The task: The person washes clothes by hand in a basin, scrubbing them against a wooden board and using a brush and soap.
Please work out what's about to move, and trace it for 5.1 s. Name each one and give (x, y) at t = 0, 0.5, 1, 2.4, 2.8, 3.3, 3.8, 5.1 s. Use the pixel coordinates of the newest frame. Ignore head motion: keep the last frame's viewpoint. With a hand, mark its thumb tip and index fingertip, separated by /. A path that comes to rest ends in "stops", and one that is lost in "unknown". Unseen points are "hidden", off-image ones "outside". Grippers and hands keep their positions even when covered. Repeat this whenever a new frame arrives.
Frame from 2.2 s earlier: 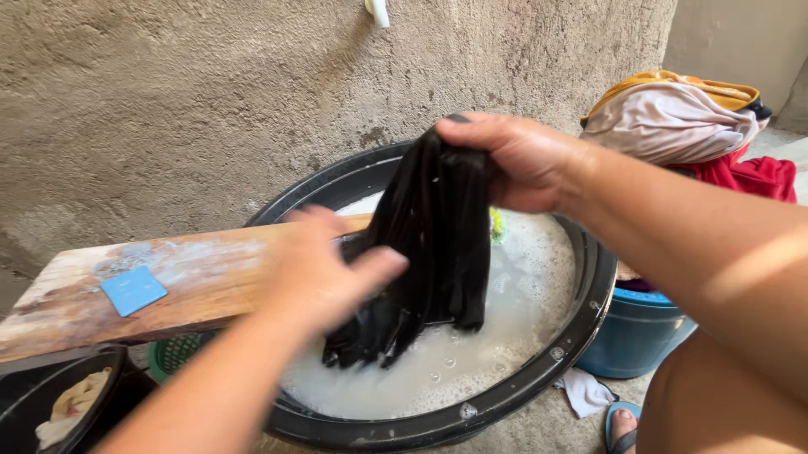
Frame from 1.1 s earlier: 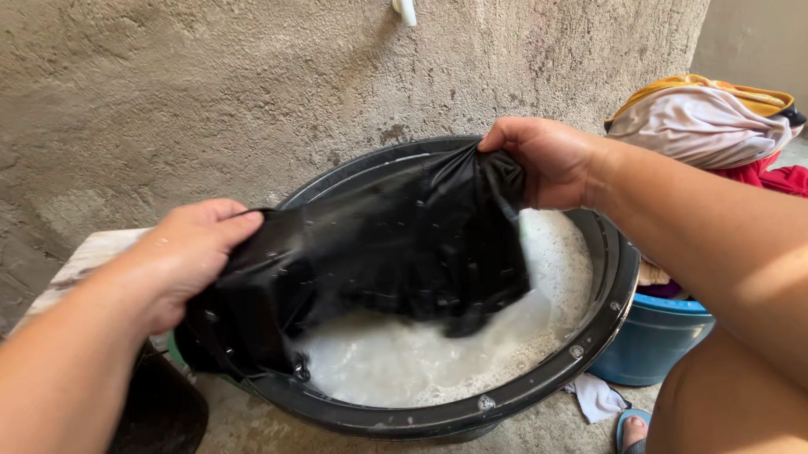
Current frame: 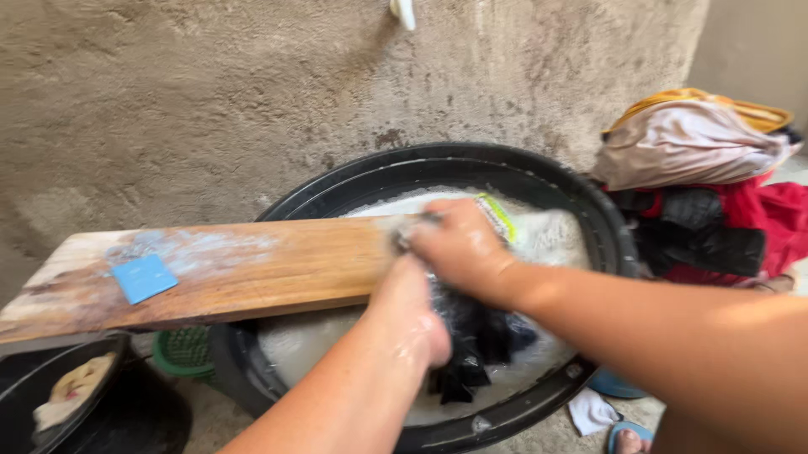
black garment: (470, 325) (436, 334) (427, 327) (427, 329) (442, 334) (449, 334) (430, 314) (424, 314)
left hand: (423, 228)/(463, 247) (412, 286)/(419, 295) (373, 261)/(404, 277) (400, 247)/(438, 269) (418, 256)/(447, 275) (419, 302)/(415, 305) (406, 245)/(426, 257) (404, 263)/(420, 268)
right hand: (394, 239)/(402, 240) (443, 282)/(454, 275) (442, 285)/(445, 296) (408, 268)/(411, 284) (379, 232)/(396, 252) (447, 304)/(463, 299) (430, 251)/(427, 263) (464, 312)/(474, 316)

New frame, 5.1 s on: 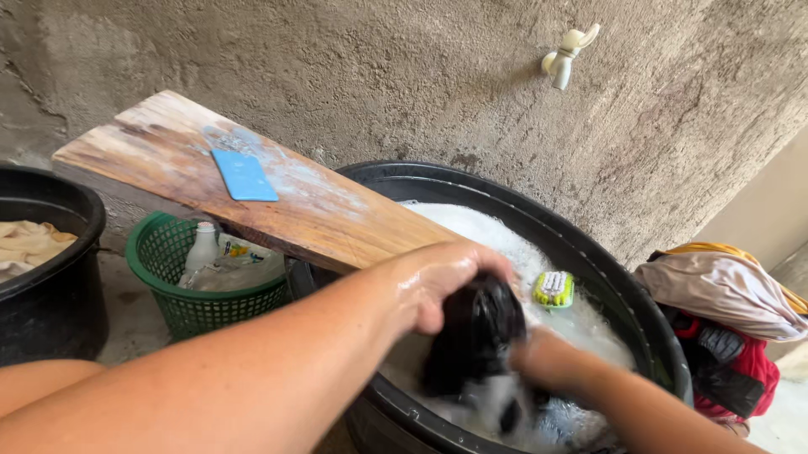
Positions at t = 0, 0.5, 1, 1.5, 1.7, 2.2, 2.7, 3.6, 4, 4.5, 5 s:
black garment: (477, 340) (522, 362) (483, 369) (490, 347) (510, 340) (485, 362) (479, 394) (503, 351) (473, 375) (507, 343) (501, 388)
left hand: (510, 288)/(512, 299) (528, 294)/(521, 307) (490, 333)/(486, 317) (516, 294)/(523, 293) (522, 306)/(521, 310) (509, 288)/(514, 300) (441, 376)/(456, 379) (505, 284)/(518, 307) (440, 371)/(442, 370) (500, 244)/(529, 265) (505, 278)/(517, 304)
right hand: (506, 354)/(507, 361) (507, 261)/(509, 275) (513, 318)/(521, 323) (526, 331)/(521, 334) (533, 241)/(517, 247) (488, 262)/(480, 266) (505, 408)/(498, 386) (502, 262)/(505, 279) (494, 381)/(495, 367) (547, 252)/(522, 263) (493, 242)/(489, 275)

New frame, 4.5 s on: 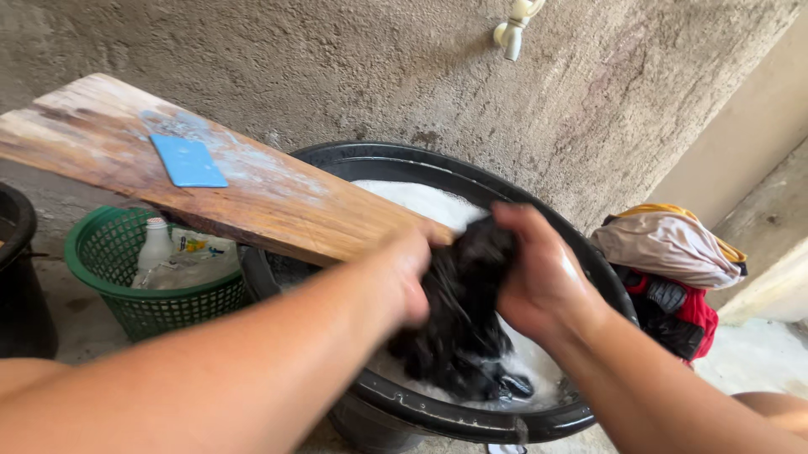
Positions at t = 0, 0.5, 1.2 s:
black garment: (461, 313) (457, 356) (423, 362)
left hand: (449, 218)/(478, 236) (456, 251)/(469, 275) (420, 337)/(430, 333)
right hand: (491, 220)/(469, 234) (437, 214)/(438, 248) (473, 379)/(472, 357)

